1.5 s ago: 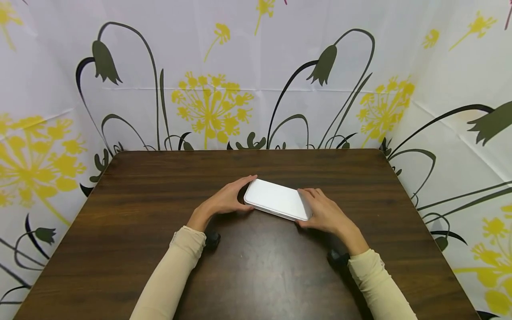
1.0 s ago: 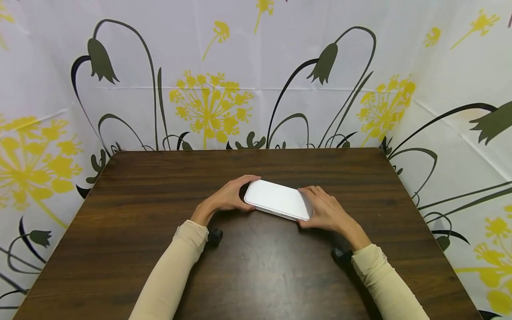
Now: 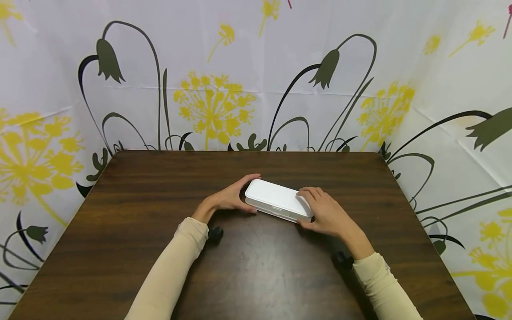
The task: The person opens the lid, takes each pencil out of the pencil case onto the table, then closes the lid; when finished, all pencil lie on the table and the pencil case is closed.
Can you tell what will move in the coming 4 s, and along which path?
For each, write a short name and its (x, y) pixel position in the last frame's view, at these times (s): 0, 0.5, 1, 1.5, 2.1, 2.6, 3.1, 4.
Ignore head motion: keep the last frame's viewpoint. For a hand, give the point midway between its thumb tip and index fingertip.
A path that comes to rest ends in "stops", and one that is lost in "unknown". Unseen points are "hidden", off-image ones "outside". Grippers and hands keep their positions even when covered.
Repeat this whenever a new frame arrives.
white pencil case lid: (278, 196) (285, 180) (287, 175) stops
right hand: (287, 207) (297, 185) (300, 169) (295, 189) (290, 205) stops

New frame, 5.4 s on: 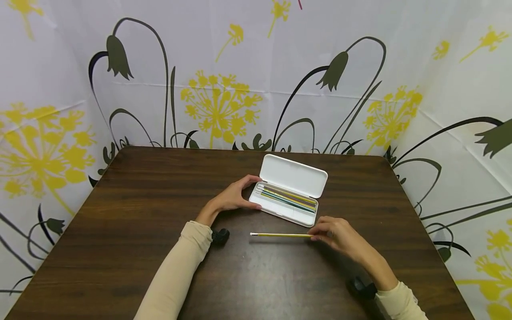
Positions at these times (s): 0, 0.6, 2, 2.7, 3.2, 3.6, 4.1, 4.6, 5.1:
yellow striped pencil: hidden hidden hidden hidden hidden (288, 193) (289, 211) (288, 237) (291, 247)
right hand: (300, 235) (298, 239) (302, 201) (298, 205) (298, 205) (305, 202) (309, 216) (311, 236) (309, 246)

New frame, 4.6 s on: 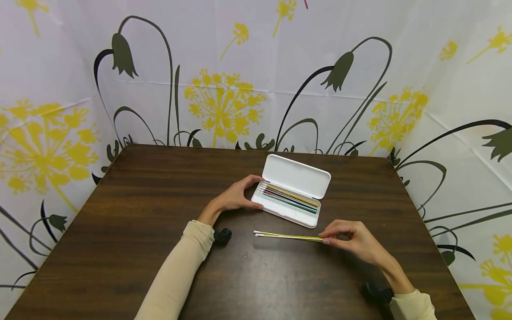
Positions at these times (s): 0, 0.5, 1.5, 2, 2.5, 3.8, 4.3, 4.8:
yellow striped pencil: (290, 237) (293, 248) stops
black striped pencil: hidden hidden hidden hidden hidden (293, 189) (294, 205) (297, 218)
right hand: (314, 237) (311, 247) (306, 197) (298, 202) (295, 205) (309, 198) (315, 211) (319, 222)

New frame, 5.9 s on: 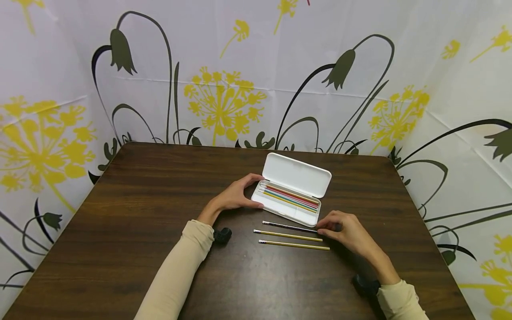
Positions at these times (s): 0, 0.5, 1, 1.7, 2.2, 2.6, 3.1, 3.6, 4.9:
red pencil: hidden hidden hidden hidden hidden hidden (290, 193) (294, 212) (295, 230)
right hand: (307, 227) (313, 192) (309, 190) (299, 201) (295, 204) (295, 204) (303, 201) (312, 218) (309, 232)

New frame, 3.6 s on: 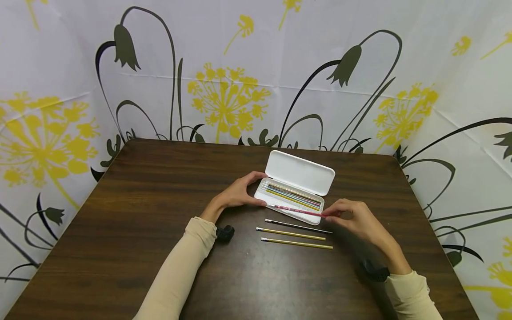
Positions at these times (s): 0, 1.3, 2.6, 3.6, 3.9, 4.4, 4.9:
red pencil: (298, 211) (298, 229) stops
teal striped pencil: hidden hidden hidden hidden hidden (293, 193) (296, 203)
right hand: (315, 217) (312, 230) (306, 192) (300, 204) (301, 204) (305, 202) (314, 212)

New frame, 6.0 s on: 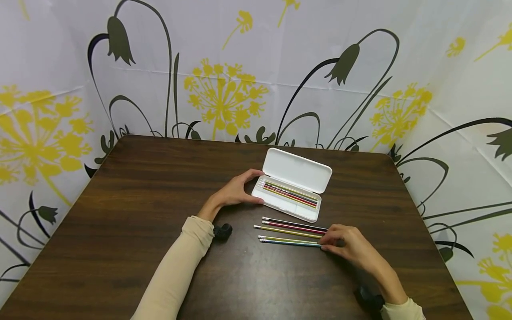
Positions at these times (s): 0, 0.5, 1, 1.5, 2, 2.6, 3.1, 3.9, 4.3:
black striped pencil: hidden hidden hidden hidden hidden (293, 189) (295, 208) (295, 233) (294, 237)
right hand: (310, 244) (305, 230) (303, 193) (299, 201) (299, 201) (310, 198) (316, 215) (316, 237) (313, 239)

